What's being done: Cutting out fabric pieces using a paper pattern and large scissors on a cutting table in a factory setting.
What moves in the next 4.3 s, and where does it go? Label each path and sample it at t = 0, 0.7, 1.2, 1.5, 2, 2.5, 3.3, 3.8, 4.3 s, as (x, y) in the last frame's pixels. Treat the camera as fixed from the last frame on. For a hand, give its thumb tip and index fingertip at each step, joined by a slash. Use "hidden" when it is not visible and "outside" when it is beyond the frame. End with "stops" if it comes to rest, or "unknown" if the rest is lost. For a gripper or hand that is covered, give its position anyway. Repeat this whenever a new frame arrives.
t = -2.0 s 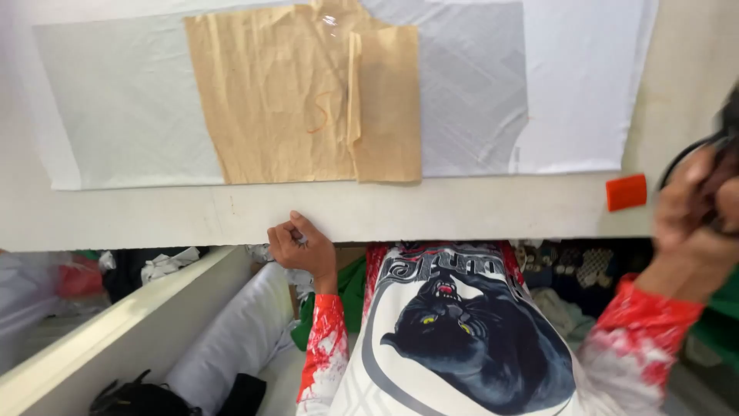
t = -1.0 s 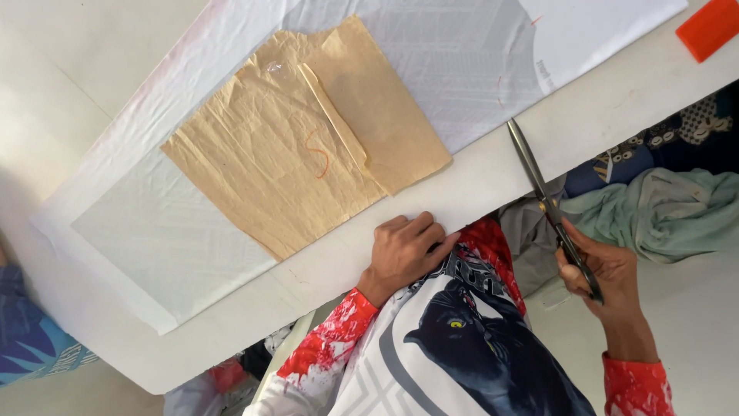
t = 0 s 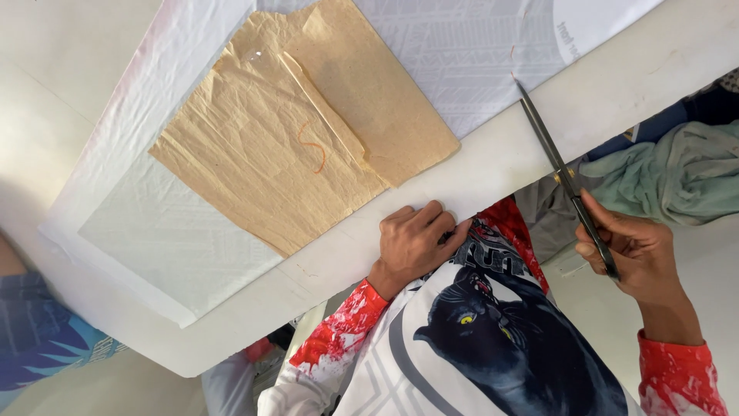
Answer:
large black scissors: (565, 177) (549, 174) (536, 173) (525, 181) (507, 179) (498, 169) (497, 164) (492, 159) (489, 156)
left hand: (472, 218)/(444, 231) (467, 217)/(440, 233) (465, 220)/(439, 237) (466, 226)/(439, 243) (471, 231)/(446, 245) (472, 236)/(444, 247) (469, 236)/(444, 249) (444, 263)/(420, 262) (428, 263)/(401, 271)
right hand: (579, 252)/(587, 195) (554, 251)/(569, 194) (534, 251)/(552, 194) (518, 256)/(542, 202) (490, 248)/(515, 195) (481, 242)/(499, 186) (471, 235)/(501, 178) (457, 226)/(497, 181) (453, 221)/(489, 181)

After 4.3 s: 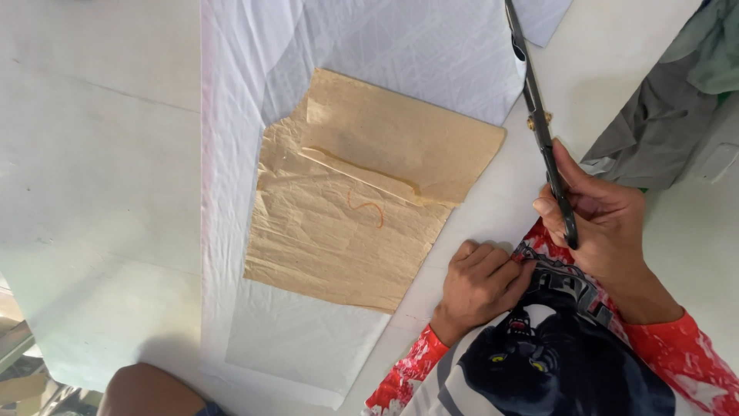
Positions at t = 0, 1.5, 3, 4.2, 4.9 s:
large black scissors: (540, 121) (504, 110) (500, 81) (601, 25) outside
left hand: (535, 260)/(509, 280) (523, 266)/(503, 283) (524, 270)/(509, 280) (539, 253)/(512, 274) (485, 137)/(443, 170)
right hand: (537, 205)/(555, 146) (504, 190)/(519, 135) (500, 157)/(505, 103) (609, 117)/(603, 43) outside

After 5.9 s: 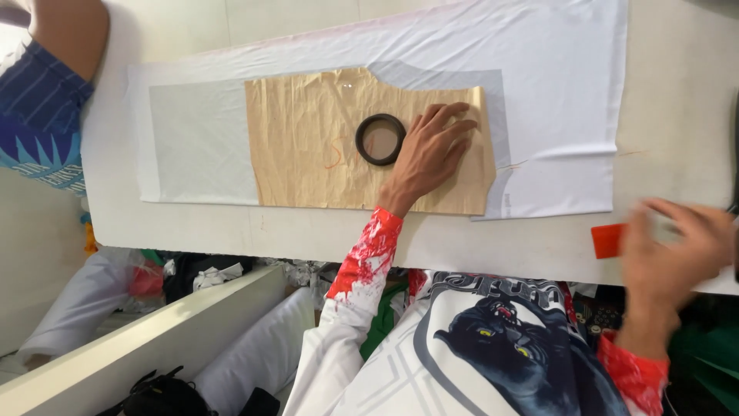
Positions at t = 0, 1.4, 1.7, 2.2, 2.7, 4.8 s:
large black scissors: (736, 156) hidden hidden hidden hidden (672, 305)
left hand: (464, 139)/(473, 128) (462, 151)/(480, 129) (465, 149)/(479, 134) (494, 157)/(481, 116) (499, 157)/(486, 115) (501, 160)/(489, 108)
right hand: (645, 204)/(650, 201) (487, 155)/(497, 143) (490, 151)/(517, 138) (496, 152)/(517, 136) (531, 161)/(529, 155) (652, 295)/(651, 291)

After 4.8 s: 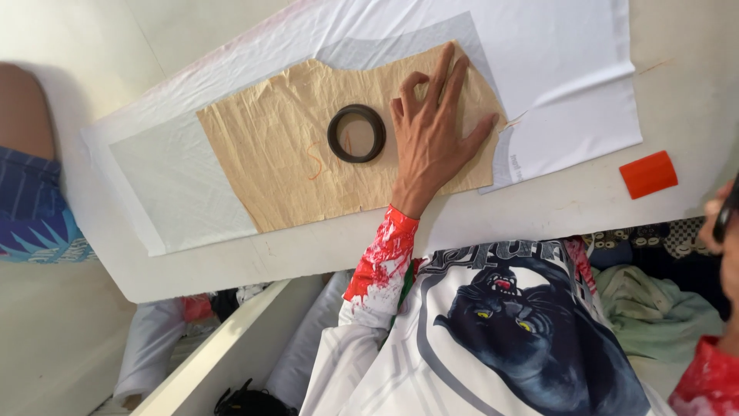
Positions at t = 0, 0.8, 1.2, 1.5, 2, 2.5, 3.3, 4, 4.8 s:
large black scissors: (727, 215) (574, 206) (556, 193) (554, 194) (549, 183) (548, 172) (539, 156) (539, 144) (531, 127)
right hand: (701, 208)/(699, 203) (599, 270)/(596, 220) (571, 260)/(578, 209) (566, 261)/(574, 210) (557, 250)/(570, 200) (557, 241)/(569, 189) (550, 224)/(562, 171) (550, 213)/(560, 158) (533, 200)/(540, 148)

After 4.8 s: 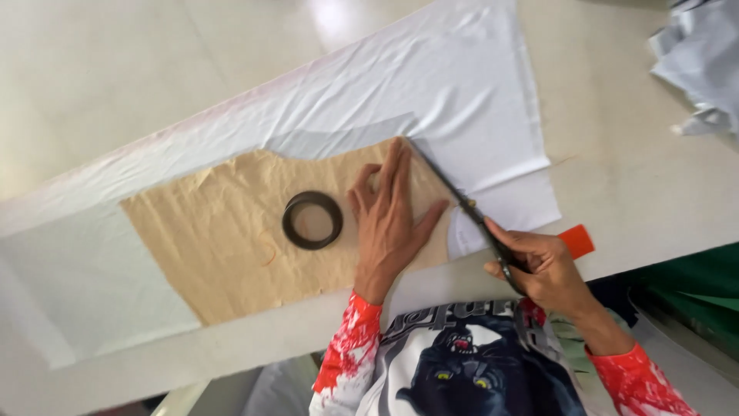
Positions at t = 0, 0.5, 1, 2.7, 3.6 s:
large black scissors: (471, 208) (457, 203) (456, 197) (528, 70) (490, 86)
left hand: (442, 204)/(402, 149) (443, 201)/(402, 149) (442, 204)/(402, 150) (434, 176)/(395, 148) (436, 181)/(396, 153)
right hand: (482, 274)/(482, 228) (475, 266)/(474, 214) (480, 259)/(476, 207) (618, 71)/(549, 53) (575, 88)/(504, 72)

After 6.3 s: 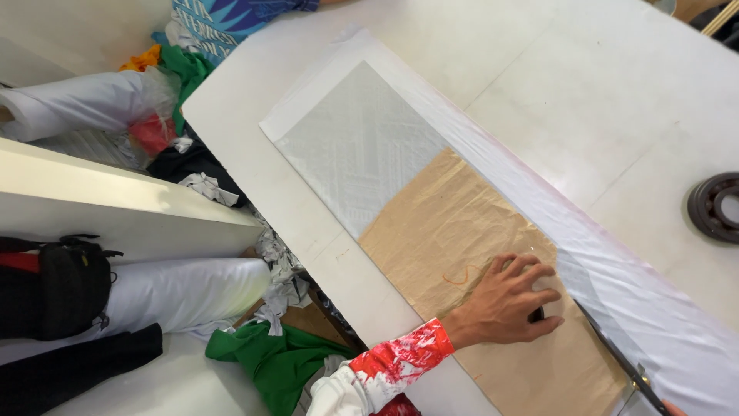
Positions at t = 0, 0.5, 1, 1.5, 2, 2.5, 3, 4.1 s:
large black scissors: hidden (635, 401) (635, 394) (623, 388) (610, 382) (598, 373) (582, 364) (557, 352)
left hand: (562, 322)/(551, 304) (564, 315)/(559, 300) (564, 314)/(557, 298) (564, 315)/(557, 296) (564, 318)/(557, 292) (561, 318)/(554, 293) (569, 334)/(551, 295) (553, 317)/(551, 281)

